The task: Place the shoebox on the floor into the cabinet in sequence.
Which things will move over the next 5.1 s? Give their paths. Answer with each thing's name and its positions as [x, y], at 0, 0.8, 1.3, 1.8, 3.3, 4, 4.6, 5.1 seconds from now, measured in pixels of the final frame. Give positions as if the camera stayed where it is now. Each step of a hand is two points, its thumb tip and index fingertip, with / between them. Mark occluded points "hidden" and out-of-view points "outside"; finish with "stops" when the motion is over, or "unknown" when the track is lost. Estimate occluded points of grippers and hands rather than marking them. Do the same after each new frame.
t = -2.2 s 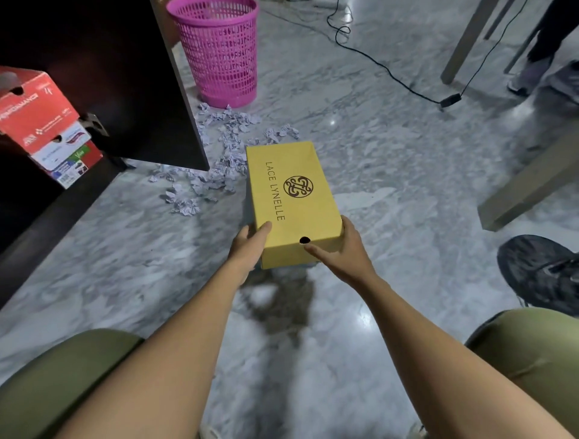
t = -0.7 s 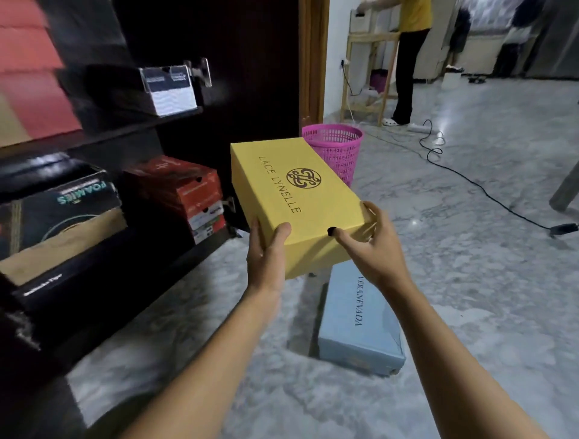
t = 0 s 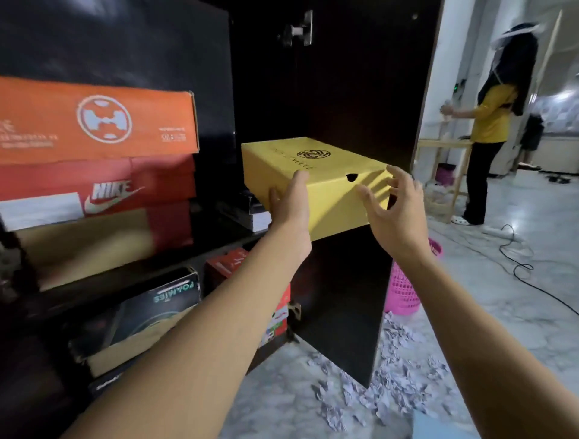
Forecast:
yellow shoebox: [315, 184] [265, 173] [249, 168] [247, 165] hidden hidden hidden [231, 170]
light blue shoebox: [439, 428] hidden hidden hidden outside outside outside [377, 364]
left hand: [312, 170]/[289, 181] [265, 163]/[242, 175] [247, 154]/[231, 154] [252, 155]/[234, 156] outside outside outside [339, 368]/[327, 341]
right hand: [362, 183]/[389, 163] [288, 186]/[298, 169] [261, 179]/[275, 165] [273, 179]/[283, 167] outside outside outside [387, 396]/[417, 341]

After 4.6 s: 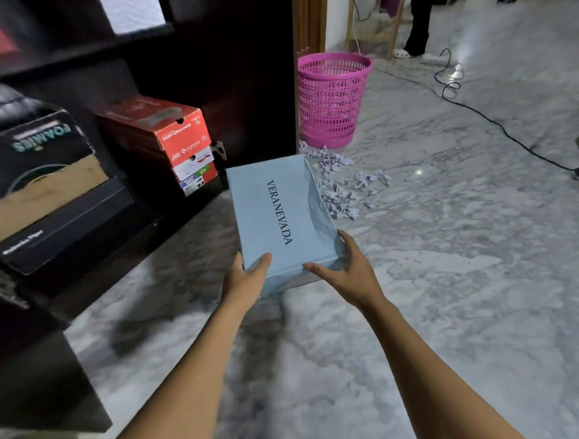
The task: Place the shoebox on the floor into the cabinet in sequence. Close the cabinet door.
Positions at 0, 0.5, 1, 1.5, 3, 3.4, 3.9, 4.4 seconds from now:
light blue shoebox: [285, 222] [229, 70] outside outside outside outside hidden hidden
dark wooden right cabinet door: [240, 72] [240, 72] [240, 72] [240, 72] [240, 72] outside outside outside
left hand: [268, 255]/[261, 251] [209, 117]/[200, 103] outside outside outside outside outside outside
right hand: [307, 265]/[334, 229] [269, 138]/[307, 90] outside outside outside outside outside outside

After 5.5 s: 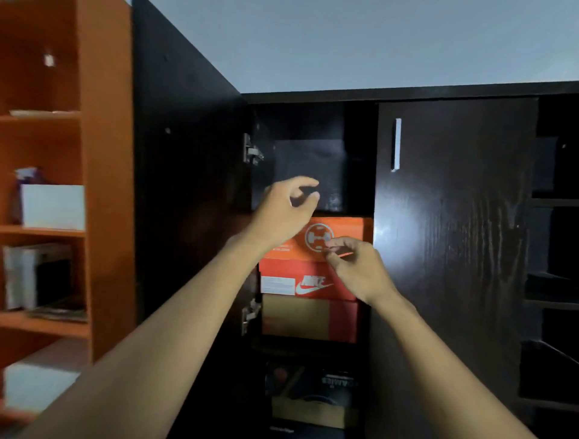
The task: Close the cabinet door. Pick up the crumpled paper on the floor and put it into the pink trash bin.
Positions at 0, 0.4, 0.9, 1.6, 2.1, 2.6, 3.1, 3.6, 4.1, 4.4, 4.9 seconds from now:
dark wooden left cabinet door: [185, 226] [185, 226] [226, 248] [303, 248] [295, 239] [292, 277] [292, 277] [292, 277] hidden hidden hidden
left hand: [315, 192]/[318, 183] [176, 171]/[127, 131] [242, 194]/[238, 162] [347, 231]/[348, 196] [343, 247]/[343, 216] [421, 352]/[422, 336] outside outside outside outside outside
right hand: [326, 252]/[323, 250] [208, 252]/[211, 230] [215, 291]/[242, 223] [364, 261]/[375, 231] [362, 268]/[372, 239] [449, 380]/[464, 358] outside outside outside outside outside

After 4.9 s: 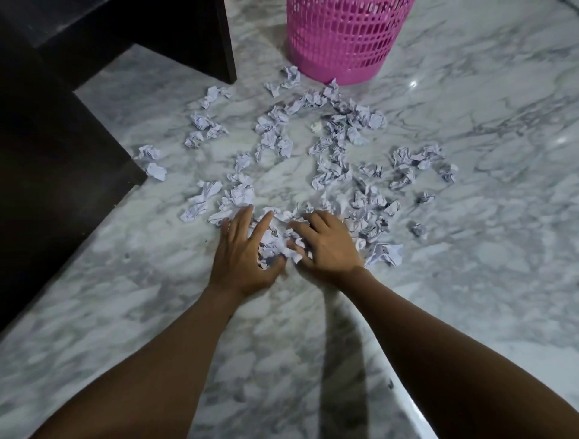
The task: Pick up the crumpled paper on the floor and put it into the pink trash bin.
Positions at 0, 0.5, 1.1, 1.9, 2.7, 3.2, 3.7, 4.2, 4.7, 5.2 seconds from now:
handful of crumpled white paper: [265, 243] [264, 236] [266, 235] [268, 229] [280, 228] [287, 229] [315, 277] [302, 209] [312, 211] [305, 216]
handful of crumpled white paper: [306, 231] [303, 231] [305, 228] [371, 228] [345, 252] [354, 230] [409, 211] [397, 211] [359, 208] [360, 194]
left hand: [281, 254]/[267, 211] [269, 239]/[268, 221] [269, 236]/[265, 228] [284, 230]/[274, 229] [301, 230]/[291, 209] [303, 225]/[298, 226] [342, 293]/[327, 271] [317, 209]/[309, 206] [319, 213]/[318, 201] [321, 223]/[305, 226]
right hand: [292, 243]/[294, 222] [293, 238]/[298, 215] [295, 226]/[298, 214] [370, 226]/[372, 214] [342, 265]/[346, 239] [351, 233]/[352, 222] [407, 216]/[409, 213] [396, 212]/[402, 206] [349, 207]/[361, 190] [351, 201]/[359, 189]

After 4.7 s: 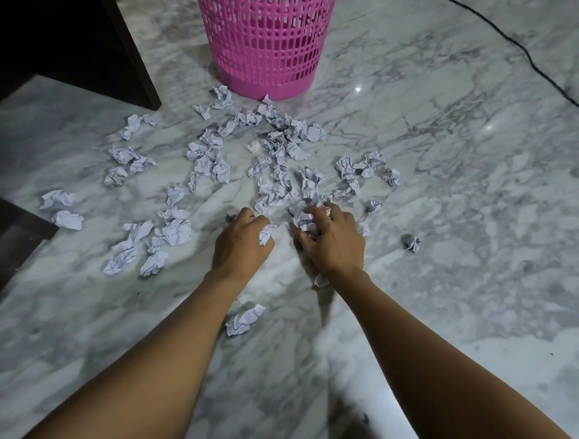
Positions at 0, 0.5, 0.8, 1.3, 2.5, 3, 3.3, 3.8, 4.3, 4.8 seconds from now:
handful of crumpled white paper: [262, 234] [253, 246] [255, 289] [250, 295] [301, 264] [314, 278] [347, 305] [359, 315] [321, 282] [278, 256]
handful of crumpled white paper: [313, 223] [311, 213] [336, 219] [337, 264] [326, 223] [350, 212] [391, 218] [408, 243] [371, 232] [319, 237]
left hand: [267, 238]/[264, 225] [267, 251]/[250, 257] [277, 311]/[239, 297] [250, 300]/[238, 307] [306, 267]/[307, 263] [316, 286]/[317, 276] [342, 310]/[346, 297] [387, 339]/[368, 304] [332, 282]/[330, 277] [288, 255]/[279, 269]
right hand: [297, 228]/[307, 207] [297, 222]/[304, 208] [321, 225]/[331, 208] [331, 277]/[335, 255] [316, 233]/[325, 209] [343, 231]/[346, 216] [378, 233]/[381, 219] [398, 258]/[399, 243] [361, 250]/[363, 232] [317, 253]/[321, 234]

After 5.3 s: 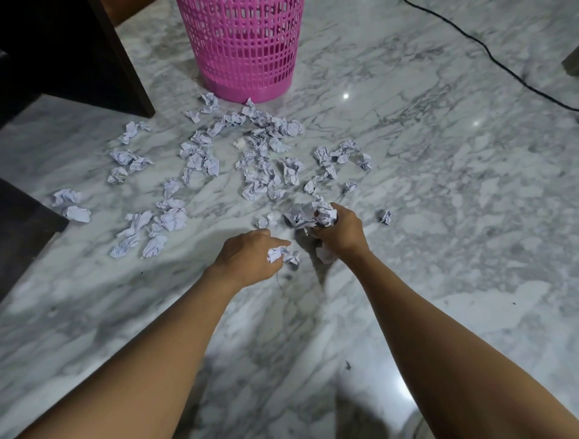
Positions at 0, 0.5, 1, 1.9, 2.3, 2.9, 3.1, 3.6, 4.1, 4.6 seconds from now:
handful of crumpled white paper: [275, 254] [283, 271] [269, 220] [252, 116] outside outside hidden hidden hidden hidden
handful of crumpled white paper: [318, 215] [333, 215] [307, 209] [300, 113] outside outside hidden hidden hidden hidden
left hand: [282, 256]/[291, 239] [288, 275]/[286, 268] [273, 217]/[272, 215] [264, 119]/[258, 139] outside outside outside outside [285, 141]/[271, 129] [284, 217]/[267, 202]
right hand: [312, 231]/[317, 220] [326, 227]/[328, 217] [294, 217]/[303, 207] [280, 135]/[286, 126] outside outside outside outside [327, 155]/[340, 144] [349, 190]/[350, 185]

